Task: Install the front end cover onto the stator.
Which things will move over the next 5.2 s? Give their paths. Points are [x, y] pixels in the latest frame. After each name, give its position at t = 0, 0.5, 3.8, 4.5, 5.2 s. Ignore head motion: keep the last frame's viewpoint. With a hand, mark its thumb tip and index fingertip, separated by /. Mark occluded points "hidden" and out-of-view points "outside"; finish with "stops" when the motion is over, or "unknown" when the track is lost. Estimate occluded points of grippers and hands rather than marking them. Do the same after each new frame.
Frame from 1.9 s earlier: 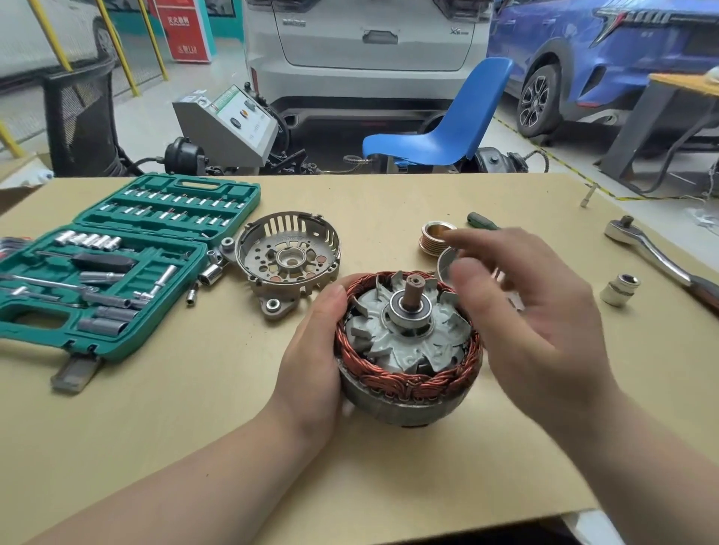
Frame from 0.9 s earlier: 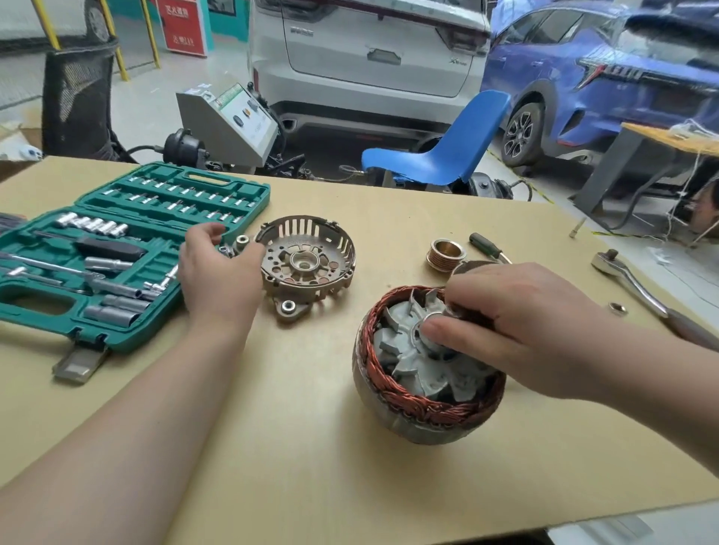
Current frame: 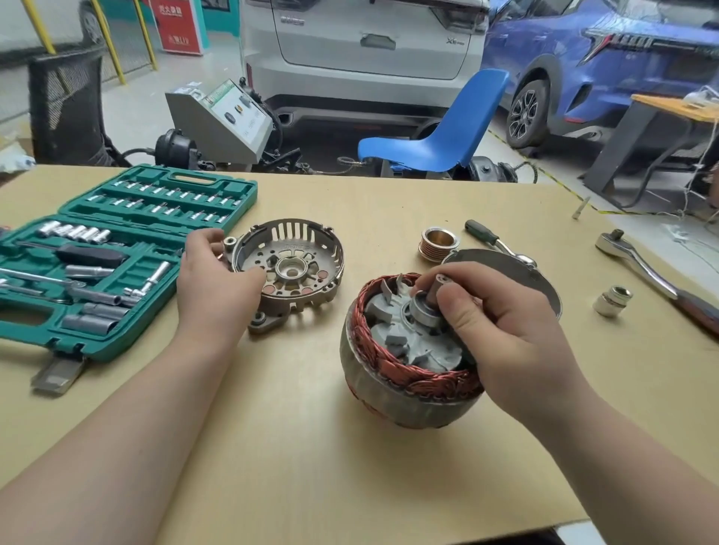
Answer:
rotor and copper-wound stator assembly: [412, 351] [437, 345] [432, 398] stops
shallow slotted alternator end cover: [289, 265] [289, 267] [436, 298] [434, 285] [433, 287]
left hand: [255, 269]/[223, 233] [248, 273]/[224, 225] [396, 331]/[389, 283] [426, 320]/[359, 252] [443, 343]/[375, 247]
right hand: [436, 294]/[418, 291] [473, 287]/[453, 285] [505, 308]/[516, 270] [514, 298]/[501, 274] [507, 308]/[504, 247]

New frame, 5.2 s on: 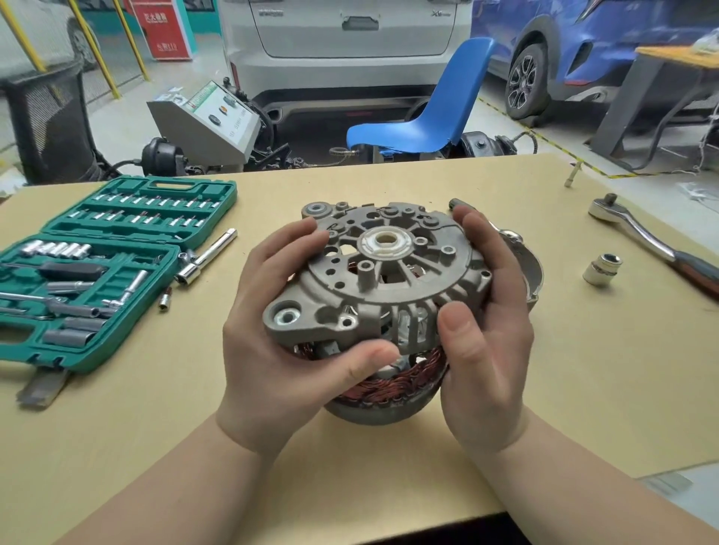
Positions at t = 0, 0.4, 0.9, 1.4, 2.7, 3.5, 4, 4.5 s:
rotor and copper-wound stator assembly: [384, 382] [384, 382] [384, 382] [384, 382] [378, 407] [342, 392] [358, 401] [343, 389]
shallow slotted alternator end cover: [385, 273] [385, 279] [387, 305] [375, 305] [377, 317] [375, 313] [379, 317] [369, 312]
left hand: [389, 330]/[325, 237] [374, 316]/[320, 238] [215, 273]/[293, 242] [291, 261]/[297, 224] [305, 288]/[290, 242] [311, 297]/[306, 270] [238, 250]/[308, 255] [291, 261]/[353, 269]
right hand: [450, 288]/[459, 225] [455, 280]/[447, 226] [459, 305]/[442, 252] [443, 305]/[433, 245] [446, 308]/[430, 247] [453, 264]/[431, 250] [371, 365]/[338, 241] [366, 288]/[335, 227]

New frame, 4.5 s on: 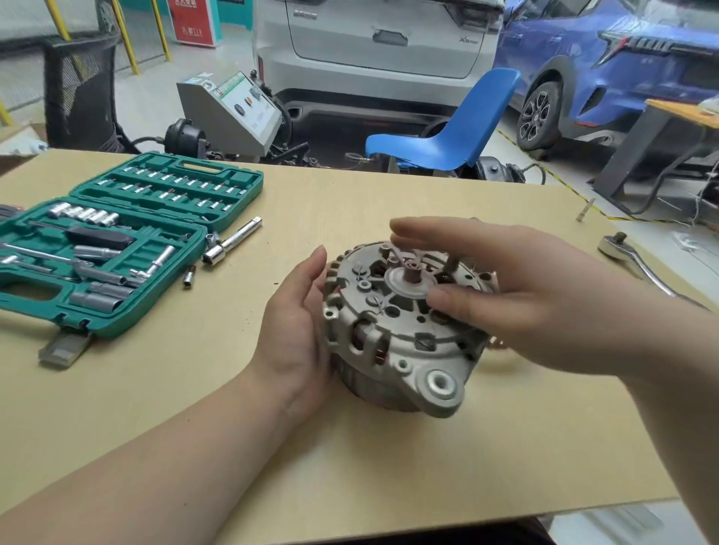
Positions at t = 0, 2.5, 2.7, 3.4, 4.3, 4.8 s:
rotor and copper-wound stator assembly: [382, 380] hidden [341, 304] [351, 321] [400, 331] [386, 321]
shallow slotted alternator end cover: [404, 311] hidden [393, 360] [321, 249] [346, 318] [335, 304]

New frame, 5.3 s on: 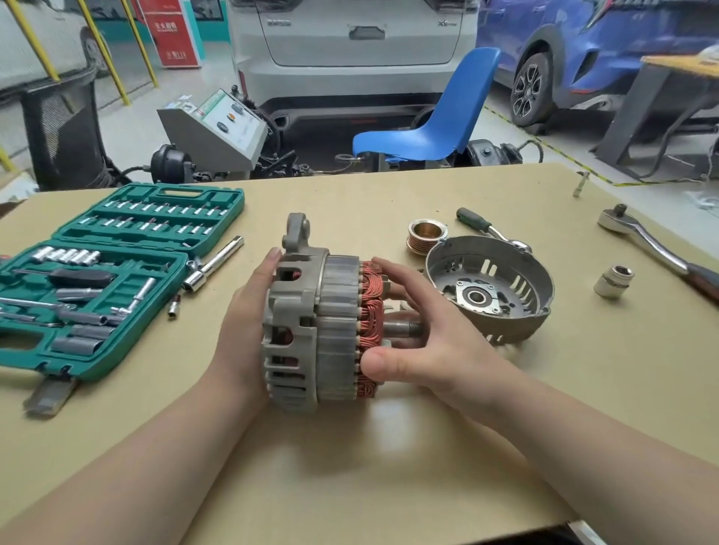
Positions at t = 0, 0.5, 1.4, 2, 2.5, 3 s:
rotor and copper-wound stator assembly: [348, 327] [300, 313] [319, 327] [302, 326] [289, 326] [287, 327]
shallow slotted alternator end cover: [292, 326] [247, 317] [264, 323] [247, 325] [234, 326] [233, 327]
deep ribbed alternator end cover with bearing: [489, 288] [489, 288] [489, 288] [489, 288] [462, 272] [441, 300]
left hand: [272, 244]/[306, 250] [224, 252]/[240, 258] [275, 237]/[299, 243] unknown
right hand: [362, 367]/[368, 258] [306, 302]/[298, 262] [340, 324]/[312, 269] [438, 248]/[436, 237] [453, 282]/[490, 310] [488, 236]/[466, 251]

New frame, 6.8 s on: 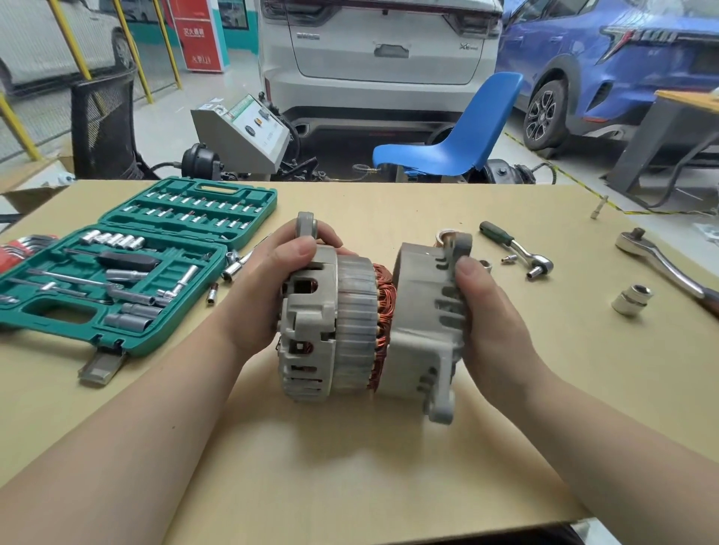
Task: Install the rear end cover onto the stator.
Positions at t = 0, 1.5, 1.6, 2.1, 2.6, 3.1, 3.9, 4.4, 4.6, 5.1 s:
rotor and copper-wound stator assembly: [359, 326] [330, 321] [324, 322] [294, 312] [281, 310] [298, 297] [243, 305] hidden hidden hidden
shallow slotted alternator end cover: [308, 320] [282, 319] [277, 319] [255, 311] [244, 311] [265, 312] [225, 321] [197, 324] [200, 322] [204, 323]
deep ribbed alternator end cover with bearing: [427, 324] [389, 322] [378, 321] [352, 312] [336, 312] [347, 285] [305, 284] [282, 285] [282, 284] [290, 284]
left hand: [342, 249]/[337, 250] [300, 243]/[323, 248] [295, 237]/[319, 247] [275, 225]/[308, 231] [259, 231]/[287, 224] [264, 231]/[279, 237] [256, 229]/[290, 243] [233, 245]/[271, 250] [232, 232]/[271, 238] [249, 229]/[296, 239]
right hand: [449, 254]/[416, 261] [387, 385]/[404, 235] [374, 387]/[395, 233] [333, 341]/[362, 242] [311, 285]/[336, 248] [310, 233]/[323, 236] [286, 247]/[319, 189] [292, 371]/[310, 219] [290, 368]/[315, 226] [296, 366]/[325, 233]

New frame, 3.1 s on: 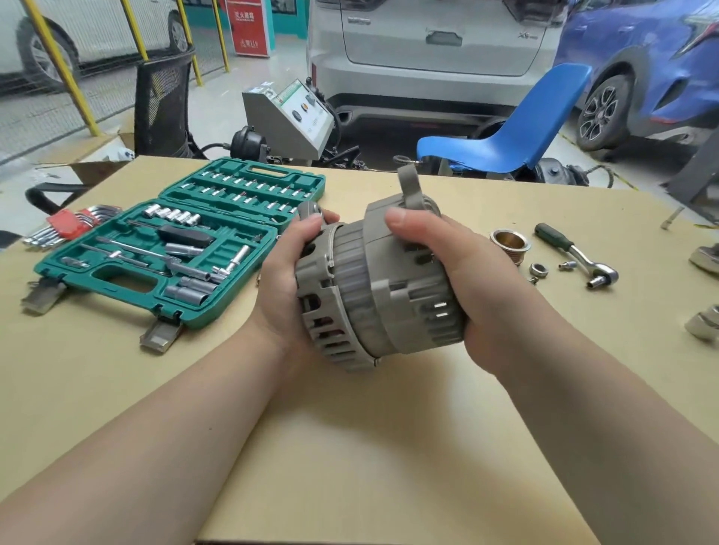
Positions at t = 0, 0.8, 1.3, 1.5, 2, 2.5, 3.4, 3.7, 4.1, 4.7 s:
rotor and copper-wound stator assembly: [356, 287] [301, 289] hidden hidden hidden hidden hidden hidden hidden hidden
shallow slotted alternator end cover: [322, 298] [283, 303] [260, 304] [262, 303] [263, 303] [260, 302] [261, 306] [269, 298] [279, 299] [277, 297]
deep ribbed alternator end cover with bearing: [411, 279] [368, 274] [345, 273] [346, 271] [351, 272] [346, 264] [330, 266] [331, 267] [336, 266] [337, 265]
left hand: [326, 216]/[339, 223] [317, 214]/[346, 231] [299, 228]/[331, 236] [298, 215]/[330, 225] [308, 214]/[352, 227] [295, 201]/[349, 217] [287, 203]/[347, 219] [282, 203]/[338, 219] [299, 210]/[342, 222] [295, 207]/[350, 220]
right hand: [385, 222]/[385, 226] [361, 234]/[386, 177] [351, 361]/[376, 207] [349, 358]/[381, 215] [353, 356]/[389, 223] [317, 302]/[366, 160] [294, 316]/[339, 170] [323, 341]/[322, 169] [342, 346]/[327, 183] [335, 349]/[367, 165]

